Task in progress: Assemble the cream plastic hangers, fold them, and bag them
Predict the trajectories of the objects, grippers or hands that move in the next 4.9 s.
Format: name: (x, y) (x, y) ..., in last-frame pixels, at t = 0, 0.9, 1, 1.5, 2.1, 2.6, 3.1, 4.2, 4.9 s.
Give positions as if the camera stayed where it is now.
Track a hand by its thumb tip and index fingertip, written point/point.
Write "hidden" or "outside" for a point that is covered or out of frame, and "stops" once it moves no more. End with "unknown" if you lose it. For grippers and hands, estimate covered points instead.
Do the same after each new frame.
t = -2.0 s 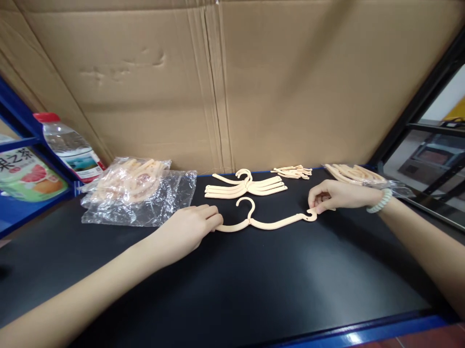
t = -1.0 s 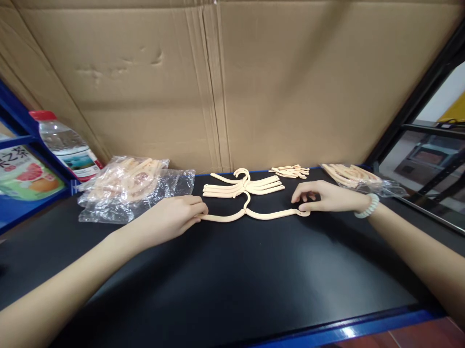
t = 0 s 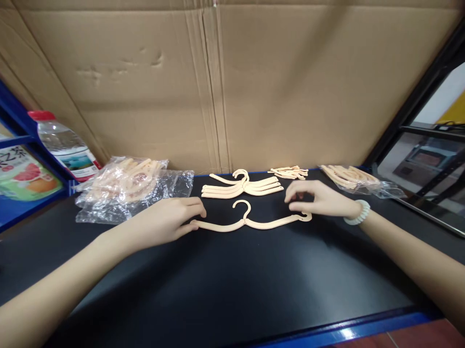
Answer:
cream plastic hanger: (243, 191) (243, 191) (243, 191) (243, 191) (242, 191) (240, 184) (232, 171) (243, 187) (244, 188)
small cream hanger end piece: hidden hidden hidden hidden (295, 174) (299, 174) (302, 161) (295, 181) (294, 181)
left hand: (198, 222)/(201, 223) (195, 218)/(197, 217) (196, 216)/(199, 215) (205, 196)/(209, 198) (209, 195)/(209, 199) (206, 197)/(205, 199) (199, 196)/(206, 191) (205, 202)/(212, 201) (205, 201)/(212, 200)
right hand: (290, 207)/(289, 205) (301, 176)/(301, 180) (301, 176)/(300, 180) (301, 173)/(299, 175) (299, 178)/(297, 177) (299, 174)/(304, 174) (309, 169)/(310, 169) (290, 188)/(295, 191) (289, 191)/(294, 194)

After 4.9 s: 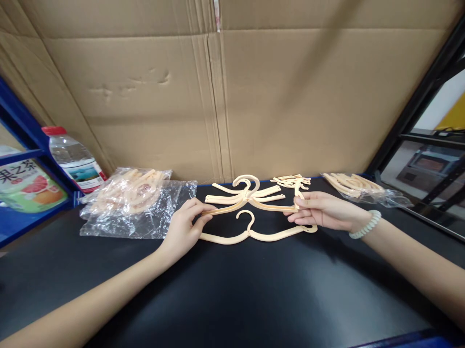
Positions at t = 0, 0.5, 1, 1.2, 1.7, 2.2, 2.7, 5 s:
cream plastic hanger: (248, 199) (247, 199) (246, 197) (246, 195) (244, 191) (239, 199) (248, 233) (248, 235)
small cream hanger end piece: (298, 191) (302, 188) (306, 184) (307, 183) (311, 179) (320, 183) (324, 219) (317, 220)
left hand: (210, 213)/(216, 211) (210, 213)/(216, 212) (210, 213)/(216, 212) (211, 213)/(216, 212) (216, 220)/(218, 218) (200, 220)/(193, 225) (207, 238)/(199, 247) (205, 238)/(208, 237)
right hand: (293, 202)/(299, 205) (292, 201)/(301, 205) (291, 200)/(301, 202) (291, 199)/(302, 201) (293, 192)/(302, 195) (314, 181)/(309, 185) (324, 220)/(324, 223) (313, 232)/(297, 215)

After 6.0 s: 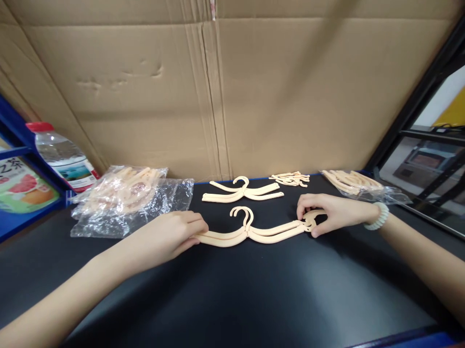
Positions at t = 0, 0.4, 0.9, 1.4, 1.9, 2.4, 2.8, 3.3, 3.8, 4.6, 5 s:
cream plastic hanger: (243, 195) (243, 195) (243, 195) (243, 195) (243, 195) (243, 195) (243, 195) (243, 195) (243, 195) (238, 196) (235, 181)
right hand: (313, 238)/(303, 223) (313, 214)/(310, 210) (314, 219)/(317, 218) (306, 203)/(308, 206) (305, 199)/(307, 203) (303, 202)/(303, 205) (302, 203)/(299, 200) (296, 207)/(292, 203) (309, 185)/(304, 182) (303, 187)/(301, 188) (301, 187)/(300, 189)

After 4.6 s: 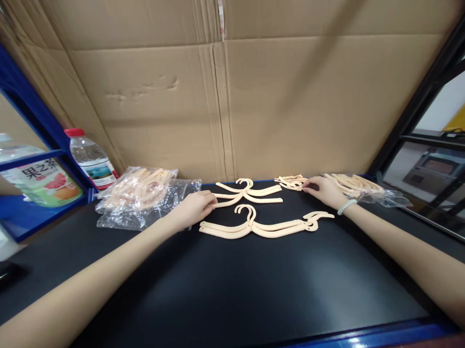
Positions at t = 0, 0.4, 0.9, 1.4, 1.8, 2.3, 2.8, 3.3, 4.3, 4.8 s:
cream plastic hanger: (242, 194) (240, 181) (246, 186) (244, 190) (248, 190) (248, 190) (248, 197) (250, 199) (248, 197) (245, 192)
small cream hanger end piece: (299, 187) (299, 185) (305, 178) (297, 172) (294, 174) (306, 173) (312, 183) (306, 189) (309, 184) (312, 183)
left hand: (214, 204)/(214, 209) (212, 201)/(212, 203) (213, 207)/(214, 209) (213, 208)/(213, 211) (215, 210)/(217, 213) (215, 210)/(220, 208) (214, 211)/(220, 211) (216, 212)/(221, 212) (216, 212)/(221, 212) (222, 217)/(225, 214)
right hand: (304, 188)/(303, 190) (302, 188)/(302, 190) (312, 176)/(310, 174) (305, 183)/(306, 188) (303, 185)/(306, 184) (298, 190)/(303, 193) (299, 194)/(301, 197) (297, 200)/(303, 203) (291, 199)/(301, 200) (294, 194)/(302, 196)

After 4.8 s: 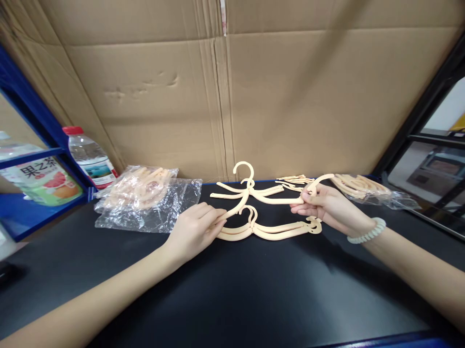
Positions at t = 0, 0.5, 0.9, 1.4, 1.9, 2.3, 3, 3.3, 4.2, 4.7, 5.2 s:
cream plastic hanger: (254, 223) (254, 223) (254, 223) (254, 223) (259, 223) (258, 216) stops
cream plastic hanger: (253, 229) (253, 229) (253, 229) (253, 229) (257, 229) (256, 221) stops
cream plastic hanger: (246, 193) (242, 204) (252, 237) (256, 237) (256, 235) (255, 226) stops
small cream hanger end piece: (317, 225) (317, 225) (317, 225) (317, 225) (315, 222) (312, 218) (311, 217) stops
small cream hanger end piece: (316, 184) (319, 181) (323, 225) (324, 228) (323, 227) (318, 221) (315, 220) (316, 218) stops
left hand: (222, 218)/(225, 215) (206, 217)/(206, 221) (213, 237)/(206, 245) (218, 237)/(214, 244) (219, 232)/(220, 239) (219, 225)/(222, 229) (216, 224)/(223, 222) (219, 224)/(226, 223) (215, 224)/(220, 221) stops
right hand: (297, 195)/(305, 197) (314, 180)/(308, 185) (324, 225)/(323, 229) (325, 231)/(330, 229) (323, 228)/(324, 225) (316, 221)/(321, 218) (314, 220)/(319, 216) (314, 217)/(319, 214) (310, 209)/(310, 208) (310, 197)/(312, 198) (309, 199)/(311, 201)

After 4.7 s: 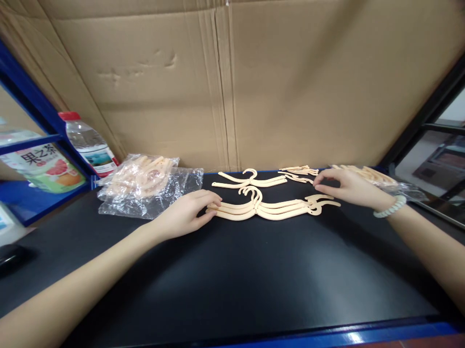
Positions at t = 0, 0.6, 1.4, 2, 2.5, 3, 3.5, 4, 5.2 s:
cream plastic hanger: (250, 182) (250, 182) (250, 182) (250, 182) (250, 182) (250, 182) (250, 182) (250, 182) (246, 168)
left hand: (216, 211)/(222, 209) (217, 212)/(223, 212) (215, 212)/(222, 210) (232, 246)/(246, 211) (231, 249)/(245, 211) (231, 248)/(245, 211) (231, 244)/(244, 209) (226, 199)/(236, 188) (230, 181)/(231, 182)
right hand: (314, 186)/(316, 188) (312, 188)/(314, 191) (311, 190)/(315, 194) (309, 194)/(310, 196) (307, 211)/(299, 195) (302, 216)/(293, 205) (301, 214)/(293, 205) (319, 176)/(312, 175) (315, 176)/(321, 181)

